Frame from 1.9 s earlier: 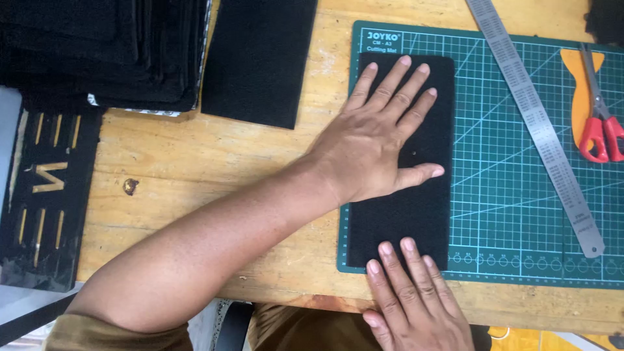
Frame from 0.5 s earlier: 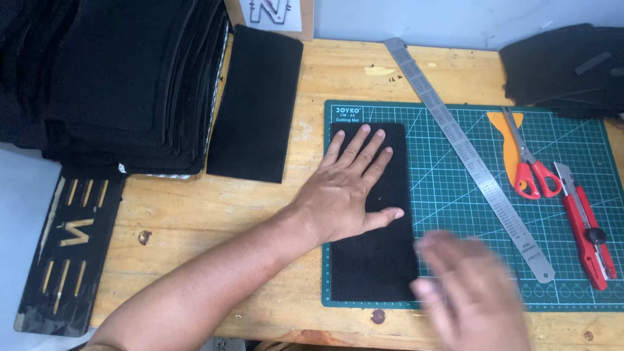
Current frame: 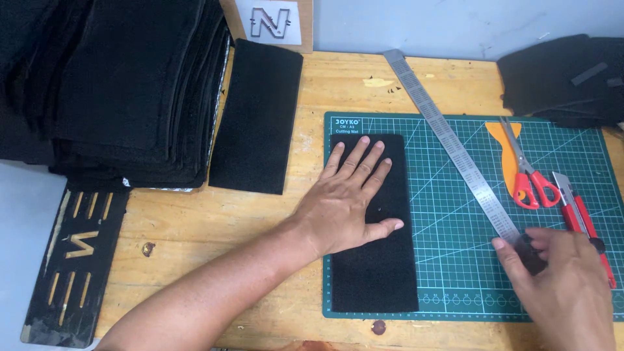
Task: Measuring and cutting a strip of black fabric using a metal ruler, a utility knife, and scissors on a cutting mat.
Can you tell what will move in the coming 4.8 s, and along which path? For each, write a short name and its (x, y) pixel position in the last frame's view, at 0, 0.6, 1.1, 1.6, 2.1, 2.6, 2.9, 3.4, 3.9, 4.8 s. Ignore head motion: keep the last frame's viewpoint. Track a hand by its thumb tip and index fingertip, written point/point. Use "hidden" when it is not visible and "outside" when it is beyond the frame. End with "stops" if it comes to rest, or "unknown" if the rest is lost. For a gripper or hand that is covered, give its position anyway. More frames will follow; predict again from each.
long metal ruler: (460, 158) (460, 158) (455, 182) (413, 190) (401, 190) (396, 190) (395, 192) (395, 203) (394, 197) (392, 198)
right hand: (499, 249)/(534, 237) (497, 246)/(526, 228) (487, 273)/(487, 248) (434, 304)/(433, 250) (407, 305)/(416, 254) (398, 308)/(411, 259) (388, 308)/(410, 258) (392, 331)/(414, 292) outside/(405, 339) outside/(396, 339)

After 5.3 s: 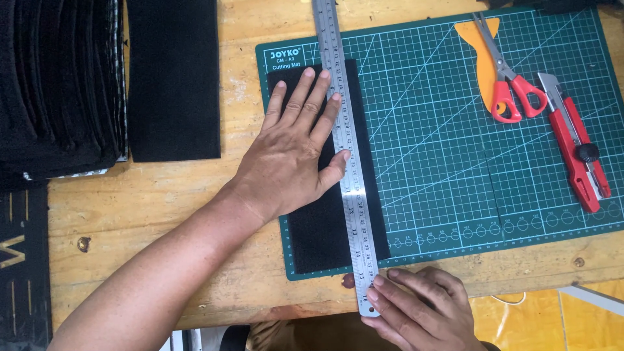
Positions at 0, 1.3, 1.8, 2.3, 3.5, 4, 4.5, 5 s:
right hand: (366, 311)/(368, 286) (377, 282)/(373, 280) (363, 311)/(372, 291) stops

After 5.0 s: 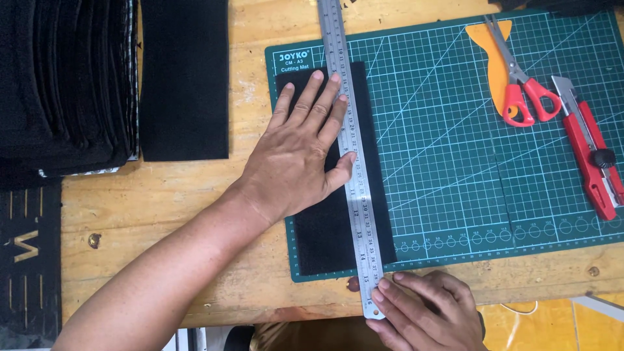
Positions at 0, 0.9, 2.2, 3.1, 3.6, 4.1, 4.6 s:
red utility knife: (591, 148) (591, 148) (591, 148) (591, 148) (595, 140) outside (441, 202)
left hand: (355, 157)/(346, 96) (359, 156)/(347, 96) (371, 206)/(358, 100) (369, 217)/(360, 102) stops
right hand: (368, 318)/(375, 289) (369, 320)/(374, 291) (359, 321)/(372, 295) (586, 167)/outside (586, 156)/(616, 152) (614, 148)/outside (440, 234)/(435, 204)

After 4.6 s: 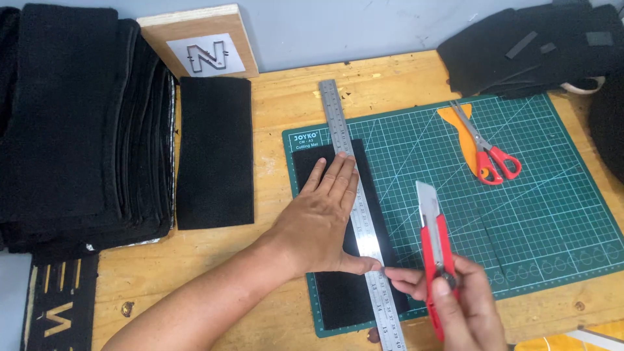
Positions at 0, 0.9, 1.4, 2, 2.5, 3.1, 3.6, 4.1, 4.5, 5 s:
red utility knife: (437, 255) (432, 253) (433, 252) (434, 252) (434, 249) (432, 249) (387, 194) (377, 183) (374, 183) (369, 180)
right hand: (440, 285)/(432, 258) (434, 278)/(428, 254) (436, 278)/(429, 253) (437, 278)/(431, 255) (437, 274)/(431, 253) (433, 276)/(430, 254) (382, 224)/(397, 173) (372, 209)/(385, 165) (372, 208)/(383, 165) (367, 205)/(377, 163)

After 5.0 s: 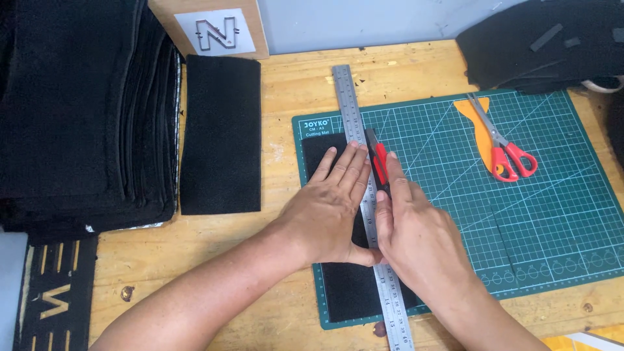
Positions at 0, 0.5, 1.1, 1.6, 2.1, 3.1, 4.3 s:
red utility knife: (383, 173) (382, 172) (380, 170) (380, 168) (380, 169) (379, 174) (383, 194)
right hand: (379, 199)/(391, 155) (377, 197)/(388, 153) (374, 194)/(380, 145) (374, 192)/(379, 148) (372, 194)/(379, 149) (374, 203)/(380, 155) (378, 228)/(385, 179)

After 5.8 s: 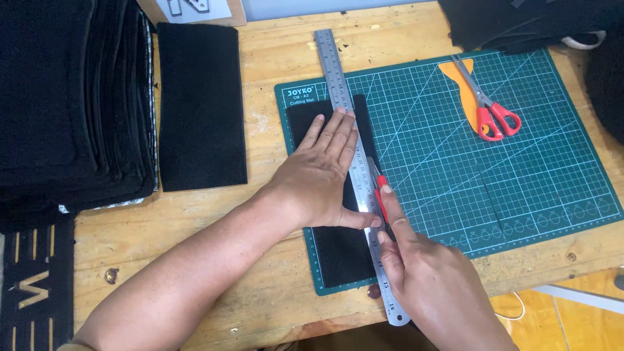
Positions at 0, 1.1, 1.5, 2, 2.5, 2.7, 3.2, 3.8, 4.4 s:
red utility knife: (386, 205) (403, 257) (438, 265) (397, 276) (394, 273) (395, 272) (398, 270) (412, 261) (401, 222)
left hand: (381, 227)/(358, 128) (381, 225)/(358, 128) (379, 226)/(359, 128) (365, 226)/(356, 127) (370, 226)/(357, 129) (359, 224)/(360, 144) (369, 223)/(367, 177) (386, 252)/(367, 173) (387, 254)/(366, 173)
right hand: (381, 244)/(383, 186) (400, 302)/(405, 243) (433, 303)/(455, 247) (393, 312)/(395, 270) (394, 311)/(391, 269) (395, 309)/(391, 270) (398, 306)/(395, 268) (412, 292)/(399, 262) (397, 263)/(408, 206)

